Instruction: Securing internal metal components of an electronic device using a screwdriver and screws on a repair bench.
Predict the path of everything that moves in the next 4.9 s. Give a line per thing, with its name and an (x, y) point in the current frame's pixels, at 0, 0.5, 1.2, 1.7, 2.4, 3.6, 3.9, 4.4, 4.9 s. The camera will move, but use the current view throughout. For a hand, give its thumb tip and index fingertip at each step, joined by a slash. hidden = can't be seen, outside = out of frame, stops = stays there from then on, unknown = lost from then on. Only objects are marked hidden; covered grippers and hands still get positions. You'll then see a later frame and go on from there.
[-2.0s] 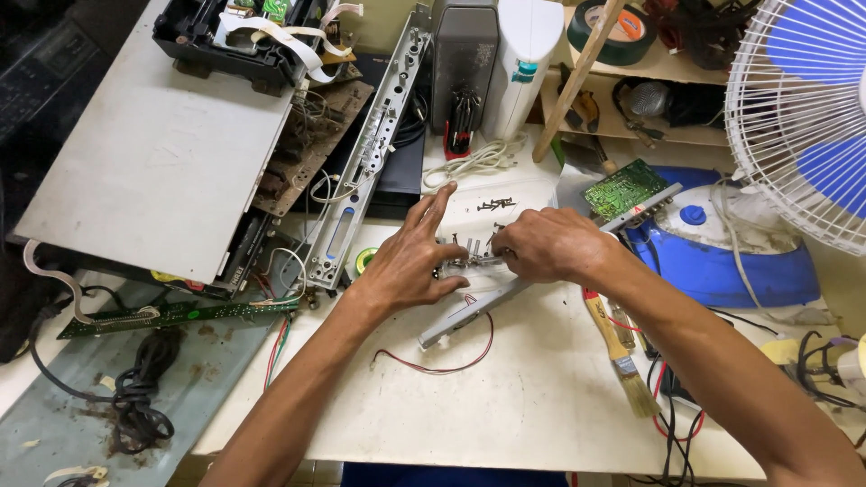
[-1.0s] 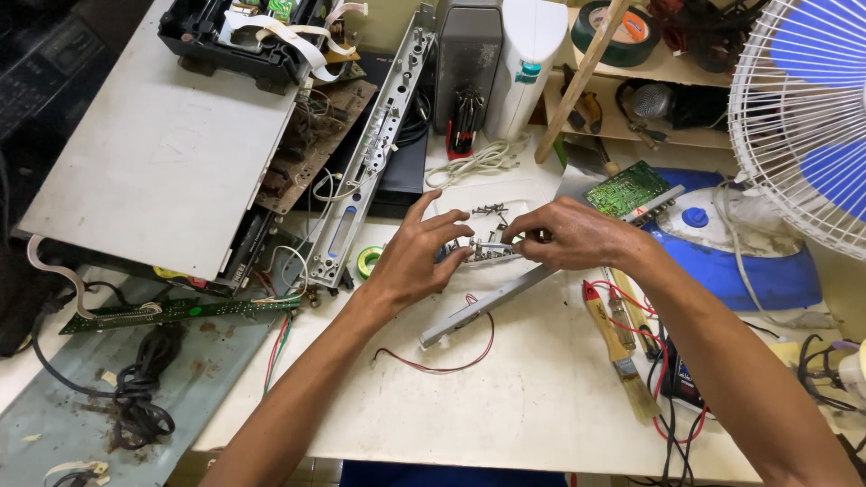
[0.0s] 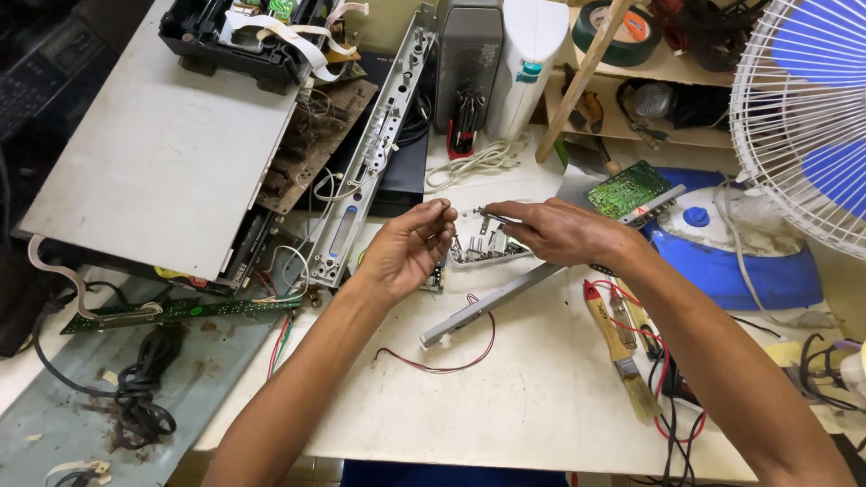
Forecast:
screwdriver with red and white striped handle: (509, 222) hidden hidden hidden (534, 299) (533, 297) (533, 306) (541, 314) (540, 392)
small screw: (448, 207) (450, 208) (462, 215) (488, 244) (498, 261) (511, 263) (509, 260) (515, 253) (491, 335)
left hand: (439, 207)/(445, 203) (441, 206)/(449, 203) (454, 217)/(460, 216) (483, 241)/(489, 236) (493, 255)/(500, 248) (513, 275)/(521, 256) (508, 269)/(514, 255) (509, 279)/(515, 250) (453, 359)/(462, 286)
right hand: (508, 225)/(485, 213) (503, 225)/(497, 221) (506, 193)/(509, 202) (558, 266)/(530, 281) (517, 291)/(508, 274) (517, 302)/(516, 273) (523, 335)/(549, 283) (538, 343)/(548, 303) (542, 419)/(544, 377)

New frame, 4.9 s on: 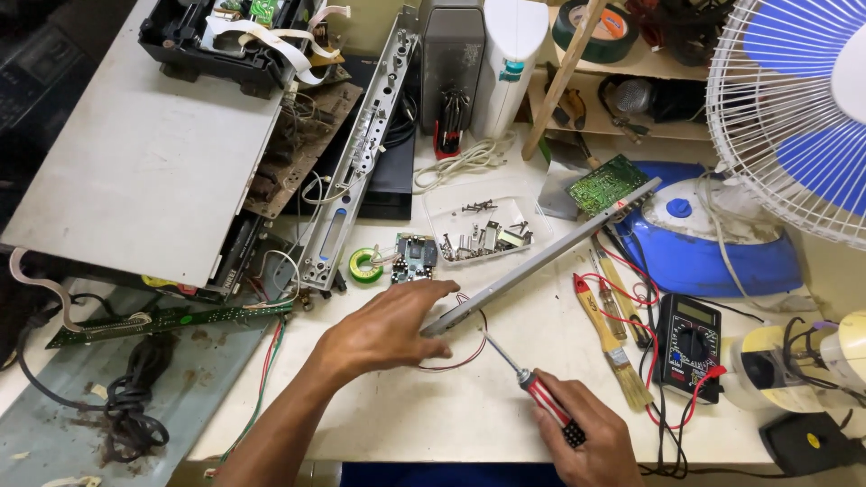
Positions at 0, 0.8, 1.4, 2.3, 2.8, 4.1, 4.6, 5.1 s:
long gray metal panel with fan and circuit board: (539, 261) (536, 262) (536, 262) (536, 262) (537, 261) (536, 235) (537, 240) (535, 243)
screwdriver with red and white striped handle: (533, 386) (508, 387) (507, 387) (505, 387) (507, 389) (512, 374) (511, 370) (500, 362)
small screw: (483, 331) (449, 332) (451, 333) (451, 332) (451, 332) (451, 329) (449, 325) (440, 318)
left hand: (447, 357)/(453, 284) (441, 338)/(454, 321) (441, 341)/(459, 315) (440, 337)/(460, 315) (443, 339)/(459, 318) (427, 303)/(436, 288) (421, 296)/(432, 283) (426, 305)/(434, 286)
right hand: (536, 412)/(537, 370) (518, 413)/(515, 376) (516, 412)/(515, 376) (515, 412)/(513, 378) (518, 416)/(520, 382) (523, 399)/(538, 381) (519, 395)/(538, 377) (508, 386)/(522, 369)

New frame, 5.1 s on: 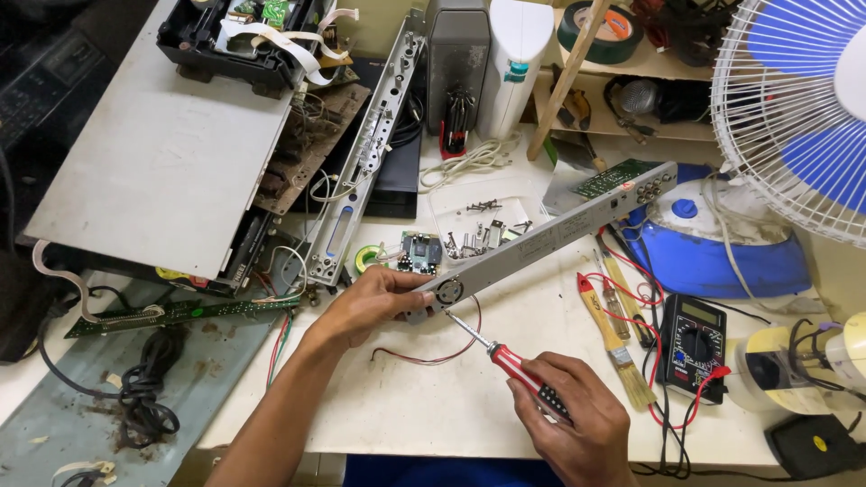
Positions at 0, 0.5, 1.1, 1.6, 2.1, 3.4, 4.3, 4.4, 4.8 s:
long gray metal panel with fan and circuit board: (541, 241) (544, 244) (552, 250) (555, 250) stops
screwdriver with red and white striped handle: (505, 357) (504, 356) (504, 362) (509, 369) (518, 368) (523, 373) stops
left hand: (433, 301)/(441, 283) (437, 306)/(447, 295) (451, 310)/(453, 302) (458, 312)/(456, 293) (460, 311)/(459, 294) (464, 319)/(474, 321) (465, 318)/(474, 303) stops
right hand: (513, 381)/(527, 364) (512, 382)/(525, 364) (521, 397)/(527, 379) (521, 403)/(536, 382) (536, 391)/(542, 377) (537, 389)/(539, 375) (535, 390)/(535, 371) (518, 399)/(544, 366) (532, 393)/(534, 373)

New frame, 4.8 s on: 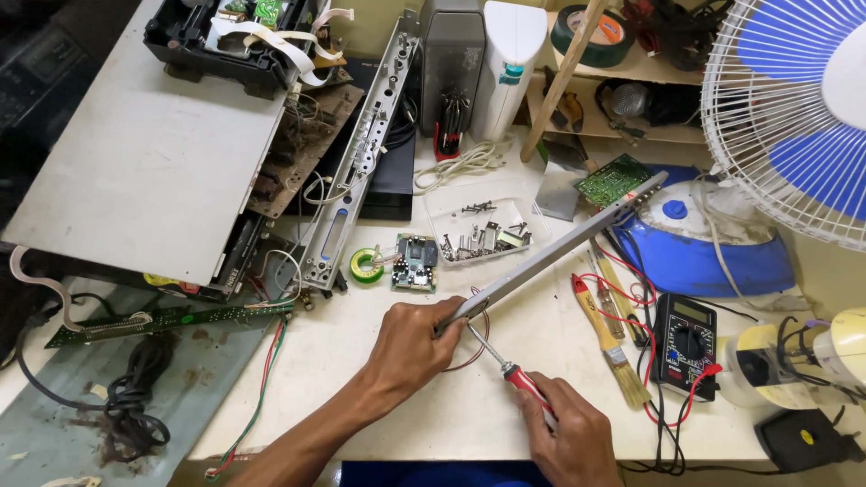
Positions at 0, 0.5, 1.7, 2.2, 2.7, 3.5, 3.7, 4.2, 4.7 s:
screwdriver with red and white striped handle: (514, 375) (512, 376) (524, 357) (524, 356) (524, 357) (530, 351) stops
left hand: (459, 319)/(469, 307) (460, 321)/(467, 323) (468, 317)/(474, 277) (467, 315)/(474, 278) (469, 313)/(478, 281) (468, 313)/(479, 287) stops
right hand: (524, 394)/(525, 373) (513, 397)/(517, 374) (529, 375)/(524, 353) (531, 375)/(526, 353) (535, 367)/(517, 364) (540, 364)/(543, 370) (530, 371)/(543, 359) (550, 364)/(546, 376) (533, 373)/(552, 364)

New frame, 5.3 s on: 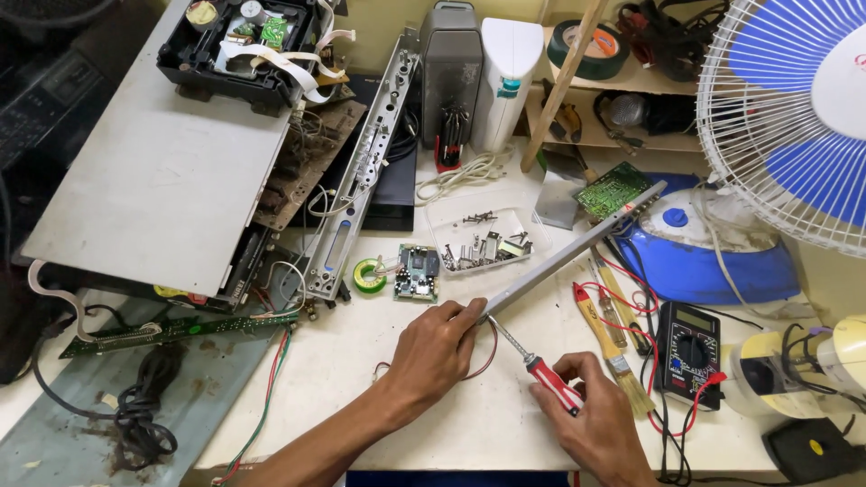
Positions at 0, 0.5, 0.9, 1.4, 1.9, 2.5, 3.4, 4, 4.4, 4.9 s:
right hand: (535, 385)/(554, 375) (532, 383)/(544, 374) (544, 378)/(545, 395) (543, 384)/(546, 386) (532, 392)/(553, 377) (545, 386)/(534, 390) (565, 386)/(556, 401) (539, 401)/(550, 377) (542, 401)/(559, 383) (535, 399)/(549, 388)

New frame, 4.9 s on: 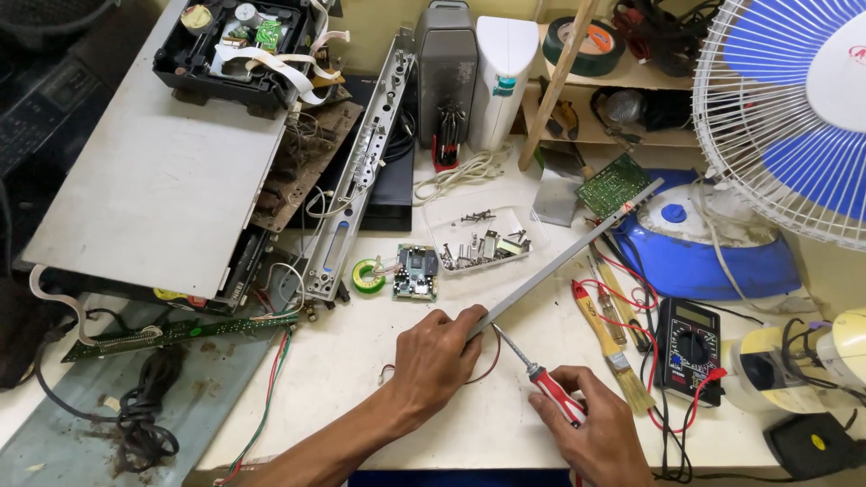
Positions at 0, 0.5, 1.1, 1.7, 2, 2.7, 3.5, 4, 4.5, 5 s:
screwdriver with red and white striped handle: (539, 376) (538, 373) (540, 374) (555, 370) (567, 339) (546, 329) stops
right hand: (535, 396)/(548, 385) (545, 391)/(546, 379) (552, 395)/(551, 375) (555, 392)/(562, 363) (563, 359)/(584, 334) (501, 339)/(501, 329) stops

